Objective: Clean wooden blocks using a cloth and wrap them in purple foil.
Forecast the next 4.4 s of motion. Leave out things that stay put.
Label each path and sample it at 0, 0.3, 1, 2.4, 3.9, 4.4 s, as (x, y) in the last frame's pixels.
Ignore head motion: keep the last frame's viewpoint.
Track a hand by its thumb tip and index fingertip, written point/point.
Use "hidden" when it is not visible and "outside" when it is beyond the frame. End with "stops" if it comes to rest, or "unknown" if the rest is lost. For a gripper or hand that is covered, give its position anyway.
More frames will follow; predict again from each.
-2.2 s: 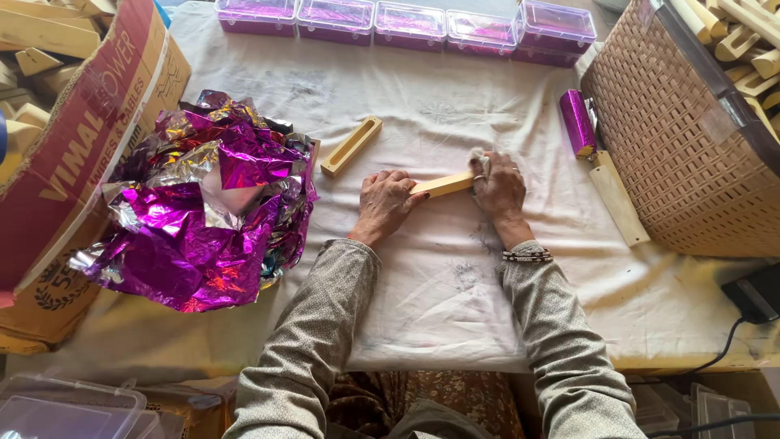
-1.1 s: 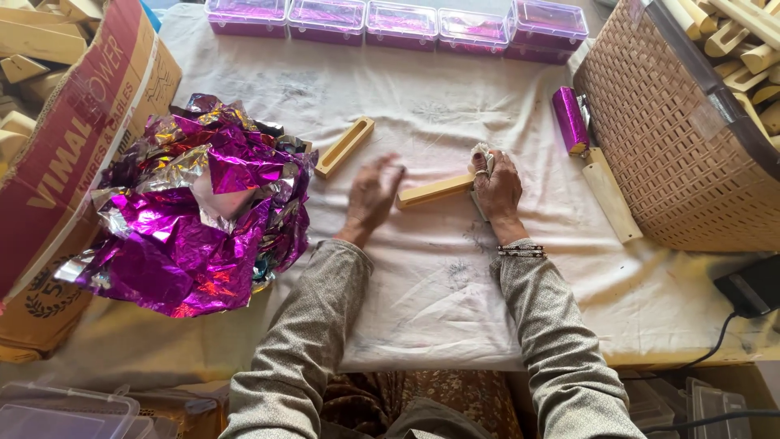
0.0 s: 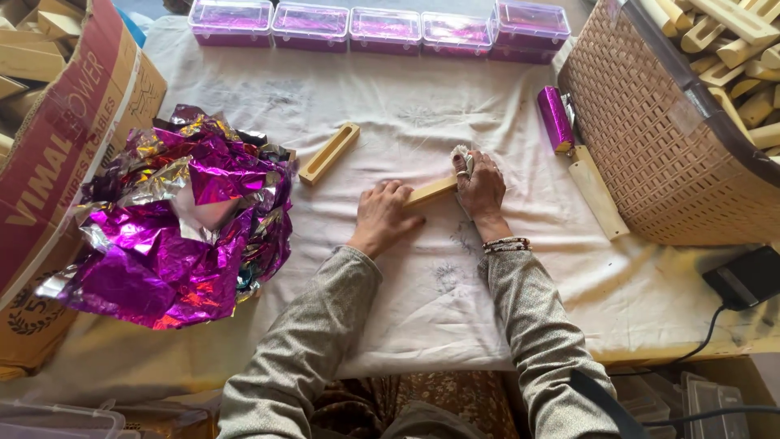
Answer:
slotted wooden block: (424, 193) (422, 199) (416, 200) (412, 203) (439, 183) (433, 184)
white cleaning cloth: (463, 160) (431, 179) (417, 185) (414, 188) (421, 181) (478, 161)
left hand: (424, 215)/(411, 184) (421, 210)/(410, 199) (413, 198)/(407, 192) (404, 186)/(400, 185) (412, 195)/(403, 188) (413, 198)/(403, 186)
right hand: (457, 154)/(469, 153) (426, 173)/(436, 167) (423, 186)/(431, 172) (419, 180)/(426, 170) (427, 177)/(432, 168) (469, 158)/(481, 156)

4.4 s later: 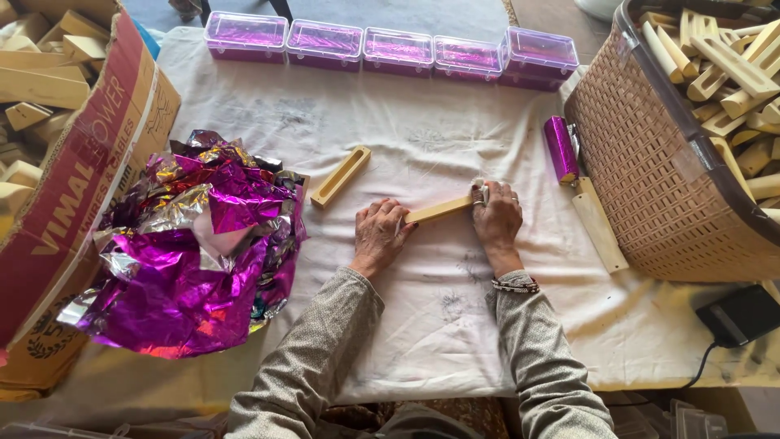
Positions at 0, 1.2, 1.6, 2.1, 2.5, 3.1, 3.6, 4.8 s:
white cleaning cloth: (480, 190) (432, 209) (469, 190) (476, 195) (413, 209) (411, 215) (468, 189) (458, 194)
left hand: (414, 225)/(405, 212) (409, 227)/(404, 207) (411, 221)/(405, 211) (415, 218)/(414, 207) (401, 210)/(401, 207) (418, 234)/(399, 211) (416, 225)/(403, 215) (418, 232)/(410, 216)
right hand: (471, 187)/(483, 185) (426, 205)/(435, 197) (463, 193)/(471, 184) (467, 191)/(478, 188) (403, 224)/(410, 198) (414, 207)/(421, 196) (459, 188)/(469, 184) (451, 190)/(459, 187)

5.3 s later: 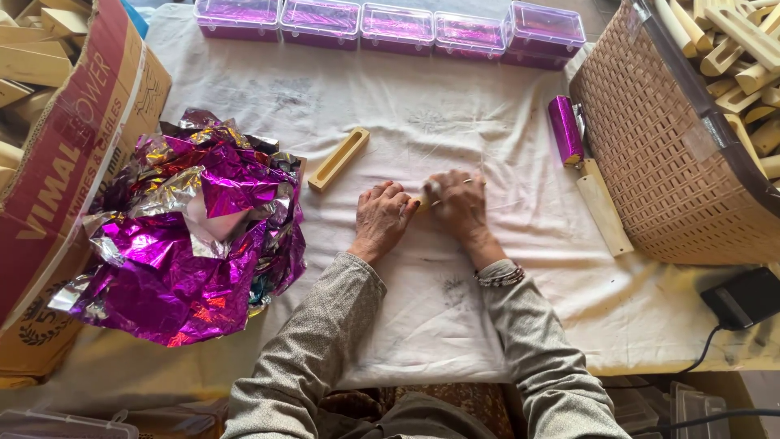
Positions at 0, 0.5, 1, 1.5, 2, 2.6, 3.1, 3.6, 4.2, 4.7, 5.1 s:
slotted wooden block: (424, 201) (434, 194) (433, 196) (431, 198) (426, 199) (381, 163) (405, 180) (403, 173) (418, 184) (424, 207) (434, 204)
slotted wooden block: (339, 159) (339, 159) (339, 159) (339, 159) (339, 159) (343, 158) (380, 170) (375, 165) (353, 167) stops
white cleaning cloth: (431, 193) (418, 199) (472, 174) (467, 180) (433, 191) (477, 179) (477, 179) (476, 178) (477, 177) (423, 196) (473, 179)
left hand: (416, 203)/(408, 199) (405, 196)/(401, 194) (420, 216)/(405, 197) (415, 210)/(404, 191) (410, 198)/(401, 195) (367, 172)/(352, 178) (384, 191)/(371, 182) (385, 189)/(373, 177) (395, 190)/(382, 182) (421, 220)/(409, 207) (422, 218)/(410, 209)
right hand: (428, 185)/(436, 178) (422, 190)/(428, 177) (464, 171)/(474, 165) (458, 178)/(471, 172) (424, 190)/(432, 179) (476, 170)/(485, 169) (475, 171)/(484, 170) (475, 171)/(485, 170) (475, 170)/(484, 170) (429, 186)/(435, 173) (463, 171)/(473, 172)

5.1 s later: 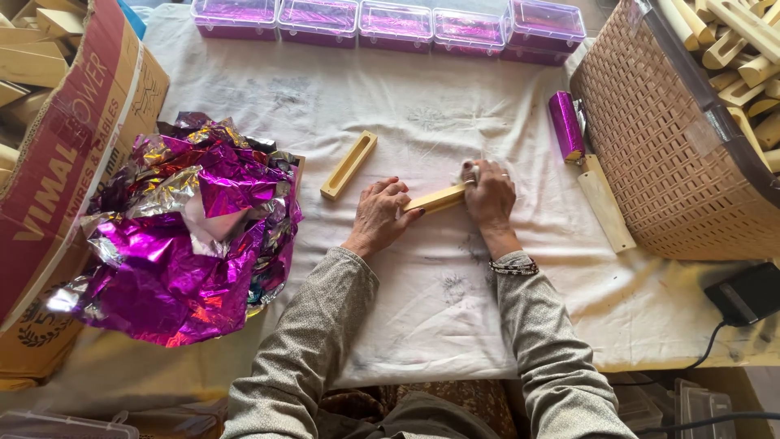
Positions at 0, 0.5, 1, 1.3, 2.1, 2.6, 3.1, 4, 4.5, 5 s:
slotted wooden block: (433, 200) (428, 203) (441, 192) (436, 193) (392, 163) (413, 159) (429, 199) (425, 194) (435, 189) (424, 186)
slotted wooden block: (350, 166) (350, 166) (350, 166) (350, 166) (355, 162) (372, 163) (390, 164) stops
white cleaning cloth: (472, 174) (433, 185) (418, 195) (474, 174) (481, 169) (481, 169) (463, 172) (423, 190) (416, 194) (498, 167)
left hand: (421, 214)/(409, 206) (414, 206)/(405, 195) (411, 199)/(404, 197) (414, 199)/(405, 195) (348, 181)/(345, 163) (391, 177)/(379, 158) (423, 215)/(400, 204) (409, 197)/(403, 189) (407, 193)/(400, 188) (398, 183)/(388, 190)
right hand: (462, 167)/(472, 167) (429, 182)/(435, 175) (417, 192)/(421, 179) (468, 168)/(477, 162) (483, 163)/(492, 162) (482, 163)/(490, 162) (455, 171)/(464, 164) (420, 188)/(423, 176) (423, 188)/(428, 173) (490, 167)/(500, 156)

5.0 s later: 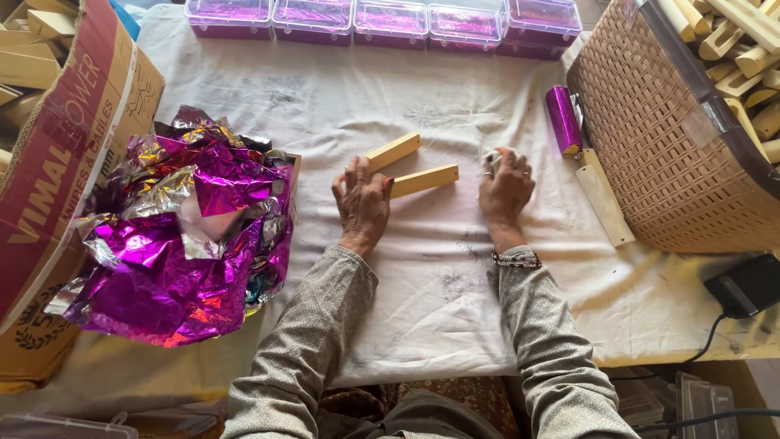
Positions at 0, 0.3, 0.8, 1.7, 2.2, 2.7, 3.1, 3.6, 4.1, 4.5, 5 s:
slotted wooden block: (386, 155) (392, 160) (396, 165) (416, 179) stops
white cleaning cloth: (494, 162) (520, 182) (522, 184) (522, 184) (522, 184) (522, 184) (556, 190) (543, 192) stops
left hand: (394, 180)/(384, 187) (395, 187)/(384, 183) (370, 180)/(370, 165) (398, 195)/(396, 183) (404, 203)/(404, 168) (400, 200)/(397, 167) (404, 195)/(396, 163) (411, 196)/(404, 198) (407, 201)/(409, 190) (382, 170)/(384, 149) (391, 194)/(403, 159)
right hand: (486, 163)/(495, 151) (481, 158)/(498, 145) (451, 181)/(445, 168) (437, 196)/(431, 169) (434, 198)/(432, 167) (429, 190)/(434, 167) (493, 151)/(508, 147) (377, 240)/(382, 225) (390, 228)/(396, 218) (439, 166)/(442, 148) (419, 190)/(427, 165)

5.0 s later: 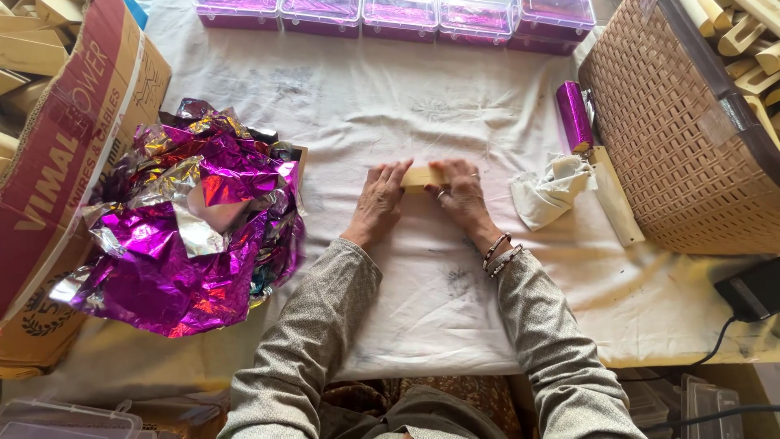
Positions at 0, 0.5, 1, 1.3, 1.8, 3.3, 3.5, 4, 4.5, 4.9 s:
smooth pinkish stone: (219, 212) (219, 212) (219, 212) (219, 212) (219, 212) (217, 193) (185, 189) (210, 184) (197, 205) (229, 213)
purple and silver foil sheet: (238, 177) (238, 177) (238, 177) (238, 177) (238, 177) (239, 168) (247, 179) (305, 125) (444, 163) (457, 165)
left hand: (397, 191)/(411, 157) (406, 179)/(397, 149) (419, 193)/(406, 157) (420, 189)/(405, 157) (408, 183)/(404, 156) (248, 194)/(184, 168) (223, 186)/(138, 170) (230, 187)/(173, 170) (215, 194)/(170, 169) (440, 206)/(435, 182)
right hand: (425, 188)/(434, 162) (451, 166)/(446, 150) (437, 174)/(447, 145) (424, 184)/(439, 147) (425, 183)/(433, 158) (271, 185)/(267, 173) (284, 171)/(277, 171) (380, 130)/(363, 134) (503, 159)/(493, 158) (505, 167)/(491, 160)

